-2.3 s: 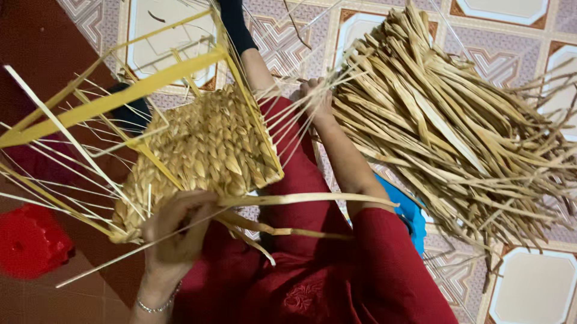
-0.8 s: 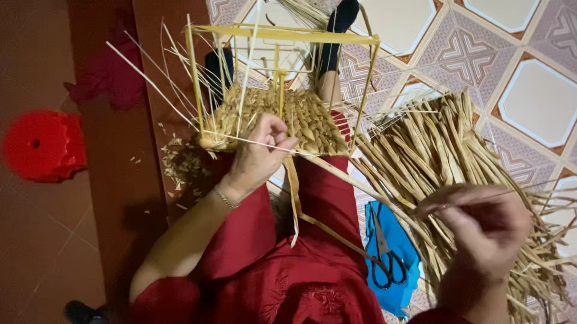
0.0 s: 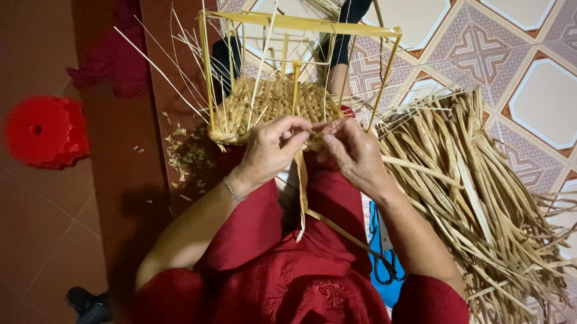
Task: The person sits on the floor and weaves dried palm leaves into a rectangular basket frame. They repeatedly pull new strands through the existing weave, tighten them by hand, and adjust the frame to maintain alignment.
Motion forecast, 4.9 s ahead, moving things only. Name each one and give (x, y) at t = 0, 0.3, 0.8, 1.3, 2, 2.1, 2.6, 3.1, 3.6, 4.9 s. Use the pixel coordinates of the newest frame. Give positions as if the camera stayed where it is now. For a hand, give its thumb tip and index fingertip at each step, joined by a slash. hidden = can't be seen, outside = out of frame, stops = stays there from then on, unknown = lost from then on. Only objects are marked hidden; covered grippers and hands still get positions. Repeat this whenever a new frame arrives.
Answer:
rectangular woven basket frame: (284, 92) (283, 94) (288, 94) (289, 98) (289, 98) (291, 97) (294, 100) (290, 99) (293, 100) (289, 101)
pale dried palm leaf strand: (406, 166) (407, 167) (383, 177) (335, 151) (342, 150) (345, 151) (341, 151) (380, 197) (340, 166) (357, 183)
tan dried palm leaf strand: (329, 223) (330, 223) (304, 186) hidden hidden hidden hidden (416, 214) (345, 158) (356, 149)
left hand: (305, 136)/(307, 127) (307, 146)/(309, 134) (312, 141)/(310, 137) (311, 144)/(310, 141) (329, 146)/(332, 132) (326, 153)/(333, 137) (323, 159)/(334, 148) (325, 154)/(333, 142) (338, 148)/(334, 144) (344, 158)/(345, 147)
right hand: (327, 138)/(328, 136) (316, 141)/(318, 135) (300, 194)/(306, 170) (347, 149)/(359, 148) (350, 152)/(361, 146) (354, 153)/(361, 144) (359, 156)/(355, 136) (355, 149)/(360, 147) (348, 162)/(367, 167) (361, 137)/(360, 135)

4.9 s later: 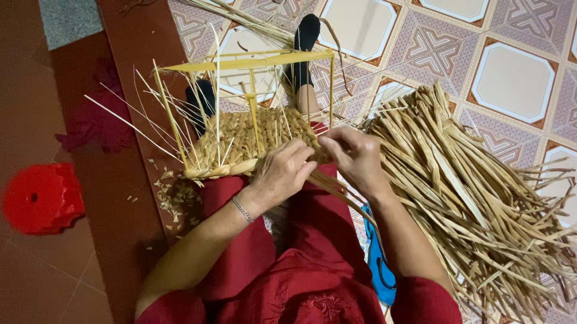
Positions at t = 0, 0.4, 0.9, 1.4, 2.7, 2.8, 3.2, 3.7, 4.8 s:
rectangular woven basket frame: (248, 121) (242, 122) (244, 120) (242, 120) (263, 111) (262, 110) (257, 110) (251, 114) (254, 111)
pale dried palm leaf strand: (329, 184) (315, 174) (324, 176) (329, 180) (365, 171) (367, 171) (362, 169) (337, 164) (343, 151)
tan dried palm leaf strand: (320, 153) (346, 154) (382, 156) (421, 158) (342, 172) (341, 170) (336, 171) hidden (331, 170)
long thin pale stick: hidden hidden hidden hidden (280, 68) (266, 72) (236, 161) (277, 243) (275, 227)
left hand: (312, 163)/(310, 153) (310, 155)/(309, 150) (312, 158)/(315, 156) (315, 178)/(315, 165) (316, 148)/(313, 147) (315, 149)/(312, 148) (312, 158)/(311, 154) (301, 172)/(306, 166) (302, 169)/(305, 164)
right hand: (322, 141)/(321, 139) (316, 175)/(325, 175) (337, 183)/(341, 176) (332, 160)/(346, 155) (369, 156)/(370, 155) (389, 151)/(391, 145) (396, 141)/(400, 138) (345, 170)/(352, 164) (370, 125)/(370, 122)

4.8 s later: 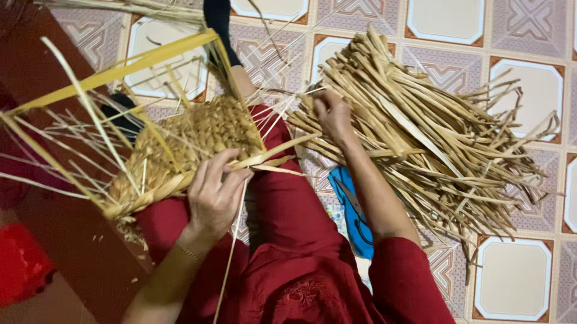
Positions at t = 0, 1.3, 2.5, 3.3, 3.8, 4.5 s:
rectangular woven basket frame: (171, 131) (160, 139) (158, 141) (163, 139) (156, 139) (165, 138)
pale dried palm leaf strand: (284, 146) (260, 170) (279, 152) (272, 152) (282, 151) (295, 167)
tan dried palm leaf strand: (278, 169) hidden (257, 172) (310, 166) (267, 138) (305, 69)
long thin pale stick: (232, 248) (235, 271) hidden hidden hidden hidden
left hand: (247, 177)/(247, 172) (242, 182)/(245, 177) (242, 148)/(237, 145) (241, 156)/(242, 152) (259, 150)/(255, 141) (257, 154)/(257, 154)
right hand: (316, 102)/(315, 99) (267, 173)/(272, 168) (268, 173)/(273, 162) (284, 136)/(278, 129) (273, 133)/(282, 116) (261, 134)/(249, 123)

